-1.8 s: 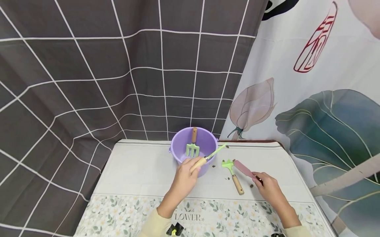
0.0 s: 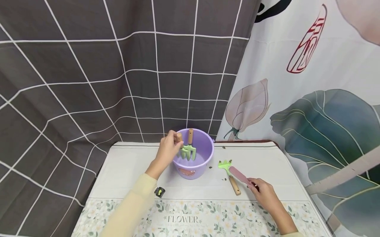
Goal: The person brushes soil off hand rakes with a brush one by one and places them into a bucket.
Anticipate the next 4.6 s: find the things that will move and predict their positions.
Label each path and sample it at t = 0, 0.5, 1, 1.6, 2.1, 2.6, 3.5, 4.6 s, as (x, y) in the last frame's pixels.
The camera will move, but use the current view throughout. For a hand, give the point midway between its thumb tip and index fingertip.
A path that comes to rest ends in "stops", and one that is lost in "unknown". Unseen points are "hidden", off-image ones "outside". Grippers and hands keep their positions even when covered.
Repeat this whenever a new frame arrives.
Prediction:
green hand fork with wooden handle: (183, 146) (185, 147) (188, 147) (187, 148) (189, 151) stops
pink brush: (244, 180) (243, 179) (244, 180) (245, 182) (245, 182) (247, 182) (252, 178) (253, 179)
left hand: (182, 140) (186, 139) (190, 140) (189, 144) (191, 144) (191, 144) (200, 142) (220, 181)
right hand: (251, 184) (250, 183) (251, 184) (252, 186) (253, 187) (254, 187) (259, 183) (261, 184)

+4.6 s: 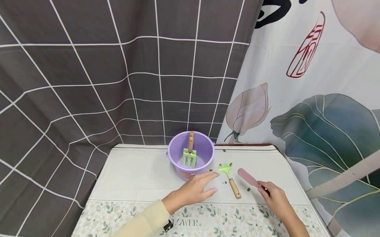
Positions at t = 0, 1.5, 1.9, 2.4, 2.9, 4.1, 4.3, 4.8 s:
left hand: (221, 183) (232, 186) (238, 192) (239, 192) (236, 190) (235, 186) (231, 185) (228, 186)

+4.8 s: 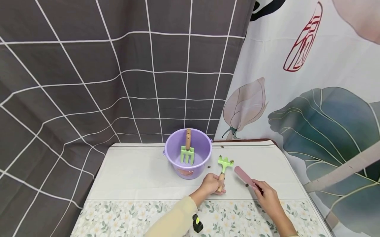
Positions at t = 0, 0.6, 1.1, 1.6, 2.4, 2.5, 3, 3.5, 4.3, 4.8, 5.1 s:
green T-shaped hand rake with wooden handle: (223, 174) (222, 175) (218, 175) (215, 176) stops
pink brush: (249, 180) (245, 178) (241, 178) (236, 177) (236, 173) (237, 173) (238, 172) (241, 168) (233, 173) (238, 169) (239, 167)
left hand: (226, 182) (225, 183) (220, 183) (219, 183) (219, 182) (219, 183) (219, 184) stops
right hand: (256, 184) (252, 181) (247, 180) (243, 180) (244, 176) (244, 176) (245, 174) (249, 172) (240, 176) (245, 171) (245, 170)

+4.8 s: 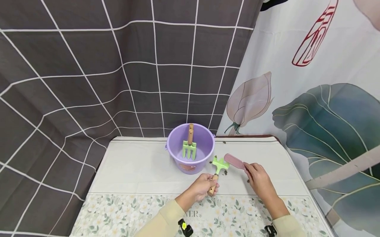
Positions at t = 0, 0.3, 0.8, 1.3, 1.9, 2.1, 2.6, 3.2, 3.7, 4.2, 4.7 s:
pink brush: (241, 165) (241, 164) (238, 171) (243, 165) (235, 168) (232, 169) (233, 167) (232, 166) (233, 164) (237, 160) (232, 165)
right hand: (248, 168) (248, 167) (245, 173) (251, 169) (242, 171) (239, 172) (239, 169) (239, 168) (240, 165) (244, 163) (239, 167)

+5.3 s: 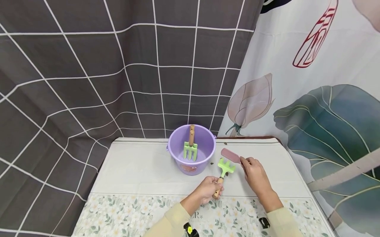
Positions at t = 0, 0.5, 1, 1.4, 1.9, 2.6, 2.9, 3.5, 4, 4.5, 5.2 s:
pink brush: (238, 159) (234, 165) (236, 161) (240, 157) (245, 160) (251, 157) (251, 157) (249, 160) (244, 165) (243, 166) (247, 161)
right hand: (245, 162) (240, 167) (242, 163) (247, 160) (252, 163) (259, 161) (258, 161) (257, 163) (252, 169) (251, 168) (254, 164)

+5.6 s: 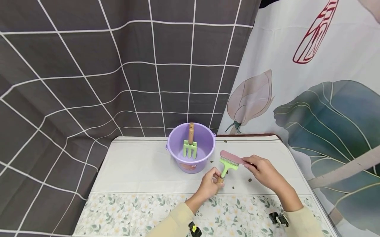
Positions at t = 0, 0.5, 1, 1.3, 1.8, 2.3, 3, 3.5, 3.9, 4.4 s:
green T-shaped hand rake with wooden handle: (223, 177) (223, 177) (224, 178) (223, 176) (220, 176) (219, 175) (221, 176) (222, 177) (221, 175) (216, 169)
pink brush: (238, 161) (236, 161) (239, 161) (243, 164) (245, 168) (246, 165) (240, 164) (242, 168) (246, 169) (247, 168)
left hand: (226, 182) (226, 183) (226, 184) (226, 183) (223, 182) (222, 181) (222, 183) (223, 183) (223, 181) (219, 176)
right hand: (247, 163) (244, 163) (246, 164) (250, 169) (253, 172) (253, 169) (248, 168) (250, 172) (253, 174) (255, 173)

